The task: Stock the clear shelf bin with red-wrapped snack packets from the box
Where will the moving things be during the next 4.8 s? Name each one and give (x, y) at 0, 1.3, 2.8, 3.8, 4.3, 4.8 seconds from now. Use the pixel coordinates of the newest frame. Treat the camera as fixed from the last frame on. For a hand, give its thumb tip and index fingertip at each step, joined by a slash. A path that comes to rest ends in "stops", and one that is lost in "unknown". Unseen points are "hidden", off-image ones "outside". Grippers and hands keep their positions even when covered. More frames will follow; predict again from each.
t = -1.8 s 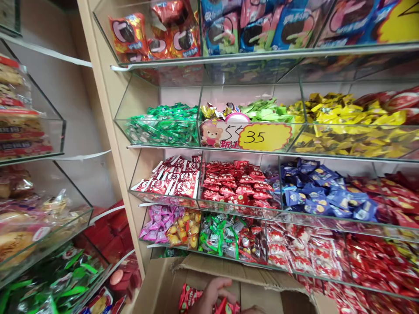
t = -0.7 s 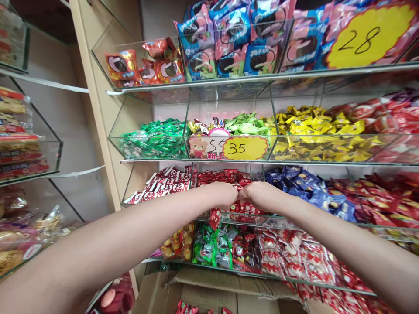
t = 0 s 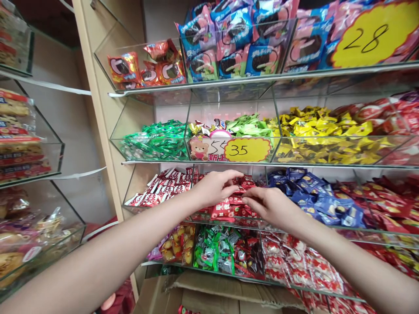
bunch of red snack packets: (226, 208) (204, 203) (205, 202) (209, 202) (221, 209) (222, 208)
left hand: (237, 188)/(242, 179) (198, 200)/(198, 194) (198, 193)/(193, 199) (203, 200)/(197, 197) (220, 211)/(218, 206) (219, 205)/(218, 207)
right hand: (242, 202)/(241, 206) (217, 200)/(218, 201) (217, 198)/(221, 203) (225, 210)/(224, 208) (229, 207)/(224, 208) (230, 203)/(226, 205)

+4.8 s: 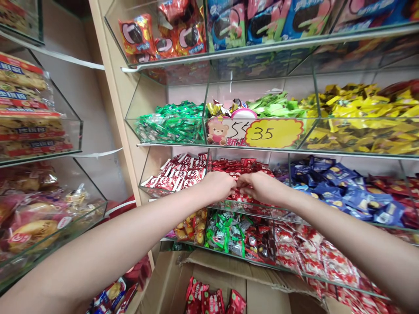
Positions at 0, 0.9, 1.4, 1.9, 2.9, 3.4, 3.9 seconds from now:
bunch of red snack packets: (238, 193) (252, 192) (255, 192) (251, 192) (264, 197) (253, 189) (253, 189)
left hand: (233, 190)/(232, 192) (245, 197)/(243, 195) (241, 191)/(241, 190) unknown
right hand: (245, 189)/(240, 190) (260, 193)/(260, 196) (269, 196)/(268, 200) (260, 195)/(257, 194) (271, 196)/(269, 202) (277, 215)/(276, 224) (252, 240)/(246, 244)

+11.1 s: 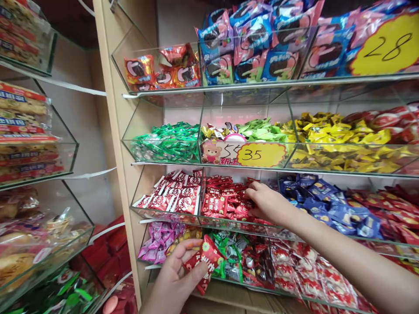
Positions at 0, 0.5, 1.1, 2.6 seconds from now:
bunch of red snack packets: (204, 261) (212, 208) (241, 204) (235, 208)
left hand: (206, 260)/(202, 243) (211, 212)/(208, 201) (244, 202)/(245, 201) (225, 207)/(226, 197)
right hand: (252, 210)/(247, 201) (252, 207)/(248, 199) (253, 204)/(245, 200) (251, 198)/(245, 201)

